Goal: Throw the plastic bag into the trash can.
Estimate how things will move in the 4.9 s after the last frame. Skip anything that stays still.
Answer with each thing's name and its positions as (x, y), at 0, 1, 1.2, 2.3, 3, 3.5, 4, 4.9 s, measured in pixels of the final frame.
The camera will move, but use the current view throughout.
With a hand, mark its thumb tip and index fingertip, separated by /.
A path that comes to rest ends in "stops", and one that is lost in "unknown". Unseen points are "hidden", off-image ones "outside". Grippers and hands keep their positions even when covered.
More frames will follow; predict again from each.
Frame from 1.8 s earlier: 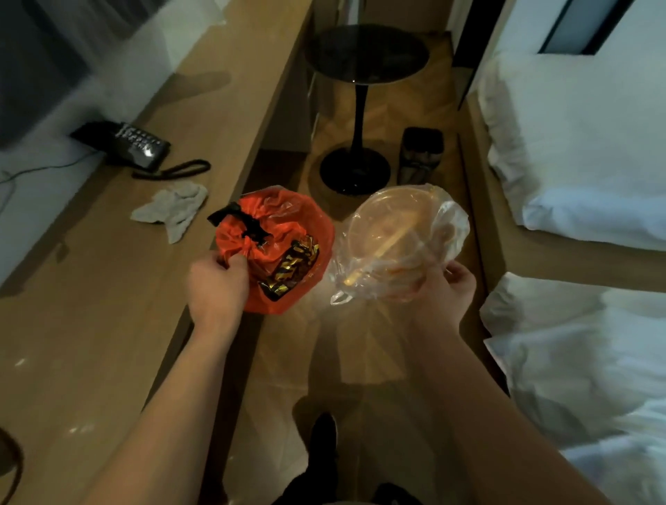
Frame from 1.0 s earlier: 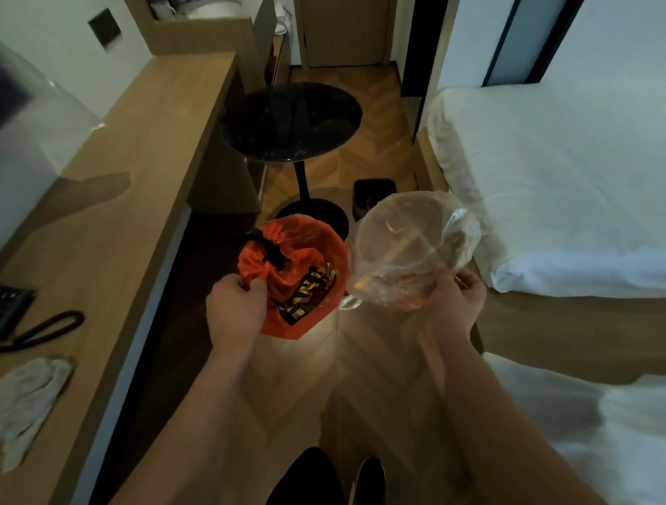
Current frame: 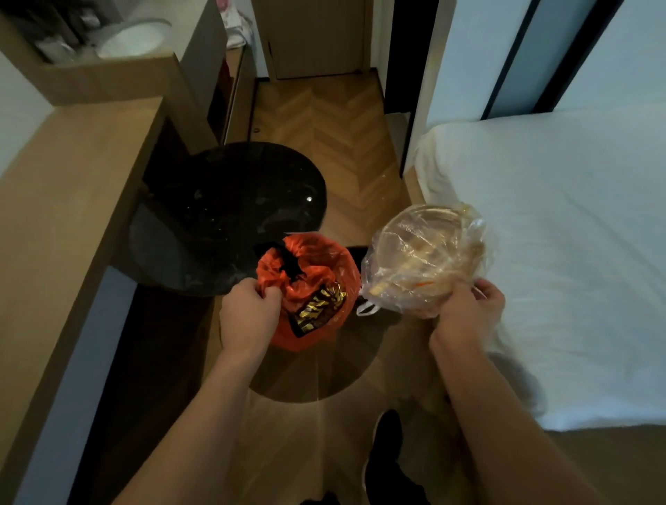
orange drawstring bag with gold lettering: (309, 289) (377, 237) (367, 247) (356, 286) hidden hidden hidden hidden
clear plastic bag with round food container: (425, 258) (421, 192) (406, 216) (384, 231) (356, 263) (360, 274) stops
white and red paper receipt: hidden hidden hidden (370, 271) (342, 242) (344, 245) (346, 240) (350, 244)
left hand: (273, 284)/(271, 301) (358, 226)/(355, 234) (351, 240)/(352, 245) (343, 270)/(342, 271) (343, 258)/(342, 262) (344, 271)/(345, 273) (349, 246)/(342, 235) (344, 251)/(347, 248)
right hand: (458, 277)/(475, 276) (435, 200)/(442, 200) (416, 222)/(423, 223) (397, 234)/(402, 233) (371, 259)/(369, 248) (362, 274)/(366, 257) (368, 276)/(366, 262) (369, 276)/(367, 263)

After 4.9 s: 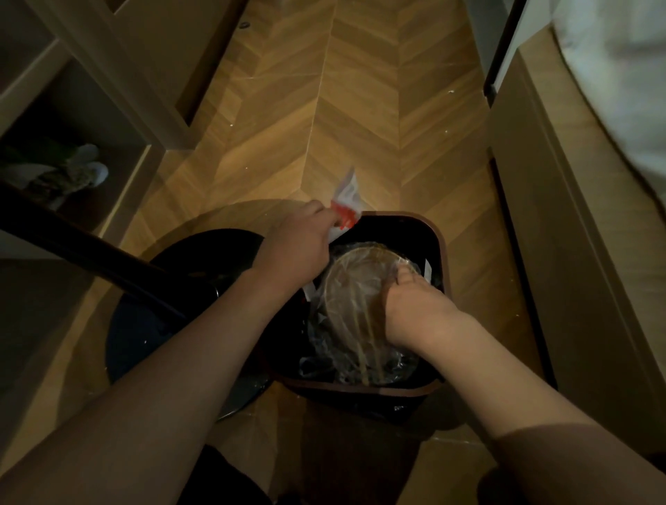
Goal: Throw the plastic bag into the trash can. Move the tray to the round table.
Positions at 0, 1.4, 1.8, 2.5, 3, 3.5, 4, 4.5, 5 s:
left hand: (323, 230)/(336, 222) (347, 249)/(333, 268) (337, 214)/(324, 214) unknown
right hand: (394, 315)/(395, 272) (388, 305)/(389, 270) (386, 266)/(394, 221) unknown

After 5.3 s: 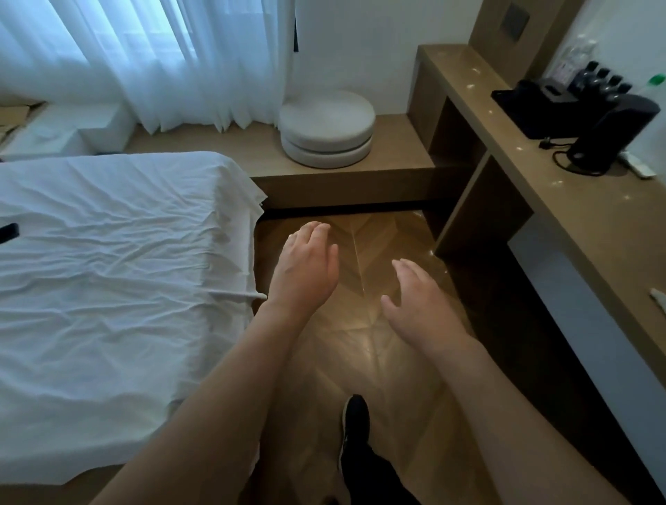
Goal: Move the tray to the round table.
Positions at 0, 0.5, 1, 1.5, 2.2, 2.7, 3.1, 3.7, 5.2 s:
left hand: (331, 245)/(324, 228) (321, 135)/(314, 126) (299, 61)/(294, 56) (313, 34)/(310, 30) (365, 12)/(363, 16) (446, 19)/(455, 17) (460, 29)/(471, 28) (505, 35)/(507, 41) (533, 83)/(516, 106)
right hand: (380, 293)/(394, 253) (362, 166)/(370, 143) (332, 84)/(339, 68) (341, 50)/(347, 39) (386, 22)/(398, 14) (448, 32)/(470, 25) (460, 41)/(484, 36) (514, 58)/(536, 60) (577, 119)/(557, 148)

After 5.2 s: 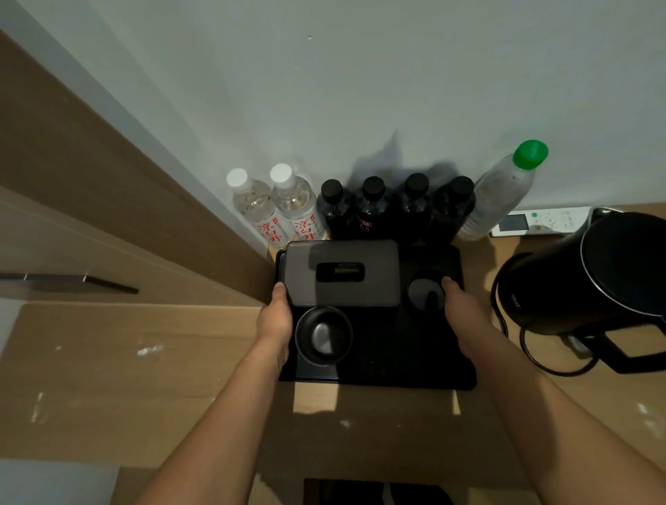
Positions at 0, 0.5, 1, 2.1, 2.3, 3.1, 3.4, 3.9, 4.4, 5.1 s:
black tray with tissue box, mug and ashtray: (373, 318) (374, 319) (375, 338) outside outside outside outside outside hidden hidden
right hand: (448, 271)/(454, 298) (453, 273)/(453, 291) (469, 296)/(465, 312) outside outside unknown

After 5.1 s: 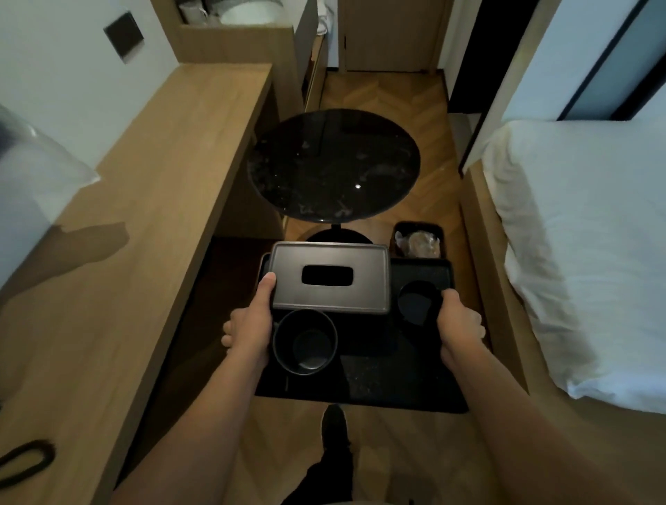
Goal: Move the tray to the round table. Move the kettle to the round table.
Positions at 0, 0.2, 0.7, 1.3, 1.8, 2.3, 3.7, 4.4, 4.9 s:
black tray with tissue box, mug and ashtray: (357, 329) (343, 278) (337, 186) (338, 169) (337, 175) (334, 175) (337, 179) (332, 157) (332, 157)
left hand: (264, 274)/(244, 313) (257, 227)/(238, 268) (270, 153)/(255, 195) (285, 144)/(279, 180) (290, 146)/(276, 178) (289, 147)/(277, 179) (291, 150)/(281, 176) (283, 144)/(266, 145) (252, 153)/(236, 143)
right hand: (450, 291)/(462, 318) (425, 242)/(435, 271) (399, 161)/(408, 186) (382, 149)/(392, 168) (381, 157)/(389, 184) (379, 157)/(385, 185) (394, 166)/(393, 194) (365, 142)/(382, 135) (297, 145)/(298, 124)

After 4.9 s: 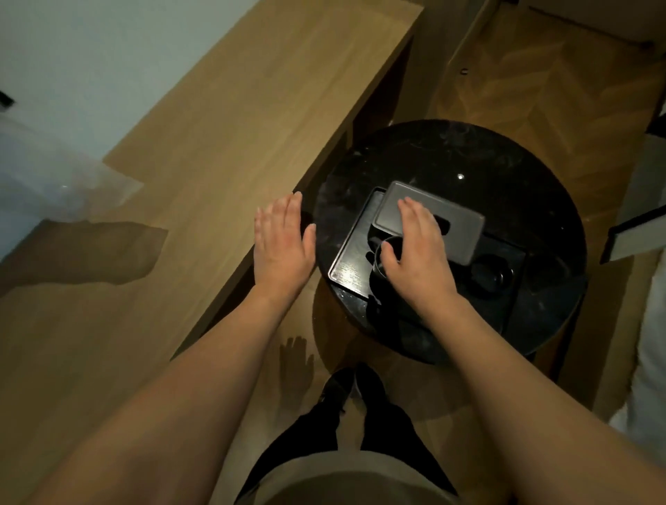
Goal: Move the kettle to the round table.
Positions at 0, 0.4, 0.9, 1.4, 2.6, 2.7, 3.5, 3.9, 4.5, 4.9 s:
left hand: (312, 224)/(294, 194) (205, 273)/(170, 252) outside outside unknown
right hand: (385, 241)/(404, 200) (281, 257)/(276, 210) outside/(2, 504) outside unknown

